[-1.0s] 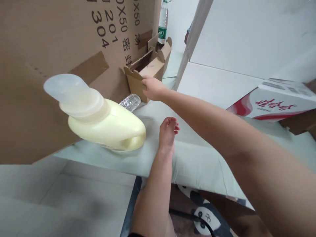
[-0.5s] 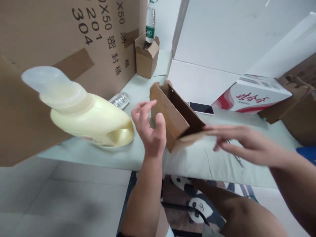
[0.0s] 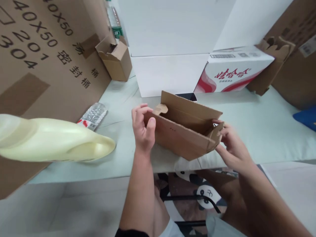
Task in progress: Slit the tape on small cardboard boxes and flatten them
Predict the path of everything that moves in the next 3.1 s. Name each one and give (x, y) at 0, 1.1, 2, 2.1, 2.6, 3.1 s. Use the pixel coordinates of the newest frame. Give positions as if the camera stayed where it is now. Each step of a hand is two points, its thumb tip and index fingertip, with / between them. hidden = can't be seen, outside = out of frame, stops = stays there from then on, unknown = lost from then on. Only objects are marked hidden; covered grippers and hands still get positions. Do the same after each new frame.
small brown cardboard box: (184, 128) (183, 128) (199, 126) (197, 130) (195, 135) (213, 138)
white utility knife: (240, 132) (240, 132) (240, 132) (240, 132) (224, 127) (302, 153)
left hand: (152, 117)/(153, 116) (159, 116)/(162, 113) (175, 118)/(170, 114) (181, 120)/(177, 110) (185, 126)/(190, 119) (200, 131)/(203, 123)
right hand: (213, 142)/(215, 141) (214, 135)/(208, 126) (216, 152)/(208, 142) (215, 161)/(205, 149) (225, 133)/(224, 133) (249, 125)/(247, 126)

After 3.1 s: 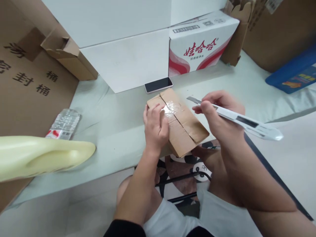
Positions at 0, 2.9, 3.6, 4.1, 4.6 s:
small brown cardboard box: (178, 122) (174, 103) (179, 100) (175, 118) (170, 122)
left hand: (164, 118)/(166, 108) (144, 116)/(152, 116) (157, 119)/(159, 127) (150, 122)/(146, 121) (131, 113)/(134, 112)
right hand: (197, 102)/(200, 103) (185, 123)/(192, 112) (207, 101)/(204, 103) (212, 101)/(204, 103) (207, 101)/(205, 103)

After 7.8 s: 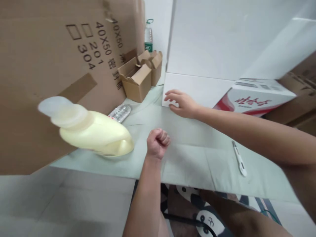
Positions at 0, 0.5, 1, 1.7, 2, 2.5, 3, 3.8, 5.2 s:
small brown cardboard box: (135, 80) (133, 84) (175, 149) (211, 152) (209, 148) (216, 149) (205, 137) (234, 142) (214, 142)
white utility knife: (239, 159) (239, 159) (239, 159) (239, 159) (239, 159) (239, 159) (239, 159) (239, 159) (302, 191)
left hand: (163, 129)/(155, 140) (148, 125)/(144, 137) (146, 125)/(145, 118) (168, 126)/(178, 126) (174, 126)/(177, 131) (181, 128)/(182, 124) (161, 121)/(164, 121) (185, 128)/(181, 122) (193, 136)/(198, 131)
right hand: (170, 106)/(164, 102) (137, 92)/(133, 91) (229, 177)/(215, 175) (236, 175)/(233, 181) (225, 160)/(224, 156) (230, 168)/(219, 154) (236, 160)/(217, 141) (228, 157)/(217, 148) (269, 174)/(250, 165)

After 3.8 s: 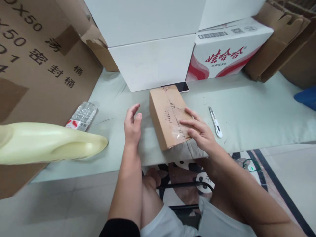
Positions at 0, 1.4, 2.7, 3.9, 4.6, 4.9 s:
small brown cardboard box: (170, 117) (165, 120) (157, 117) (175, 111) (173, 118) (170, 130)
white utility knife: (215, 122) (231, 151) (205, 126) (203, 135) stops
left hand: (141, 112)/(142, 106) (154, 118)/(160, 111) (141, 116)/(144, 108) (159, 129)/(156, 117) (149, 118)/(145, 115) (141, 112)/(141, 111)
right hand: (185, 131)/(178, 124) (205, 141)/(194, 136) (208, 123)/(201, 112) (197, 121)/(215, 104) (208, 117)/(203, 112) (212, 115)/(210, 109)

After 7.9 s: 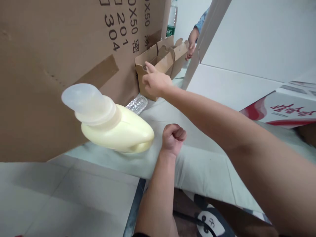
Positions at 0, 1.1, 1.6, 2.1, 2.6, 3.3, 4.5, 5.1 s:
small brown cardboard box: (154, 72) (214, 169) (217, 147) (214, 143) (210, 148) (211, 130) (213, 143) (234, 143)
white utility knife: (250, 165) (250, 165) hidden hidden hidden hidden (255, 159) outside
left hand: (183, 128)/(170, 135) (206, 136)/(215, 133) (222, 135)/(222, 142) (224, 139)/(224, 150) (248, 148)/(229, 129) (221, 132)/(218, 143) (246, 148)/(241, 140) (277, 183)/(284, 172)
right hand: (147, 87)/(145, 86) (280, 221)/(274, 195) (305, 190)/(305, 161) (287, 177)/(278, 170) (285, 181)/(284, 165) outside/(301, 167) (254, 169)/(255, 154) outside

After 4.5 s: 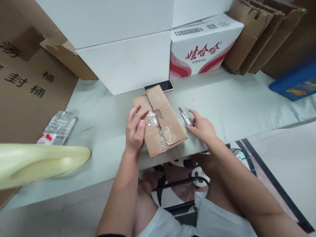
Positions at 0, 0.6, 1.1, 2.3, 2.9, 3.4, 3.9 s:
small brown cardboard box: (159, 120) (169, 113) (167, 113) (157, 109) (162, 106) (168, 106) (167, 104)
white utility knife: (186, 117) (241, 123) (218, 144) (191, 120) hidden hidden hidden
left hand: (144, 120)/(148, 112) (173, 136)/(178, 124) (175, 138)/(171, 119) (164, 137)/(148, 108) (143, 127)/(136, 111) (134, 125)/(129, 108) (142, 119)/(137, 103)
right hand: (188, 125)/(188, 111) (235, 113)/(233, 117) (191, 132)/(187, 131) (196, 119)/(188, 110) (182, 128)/(175, 121) (180, 132)/(178, 118) (175, 135)/(174, 124)

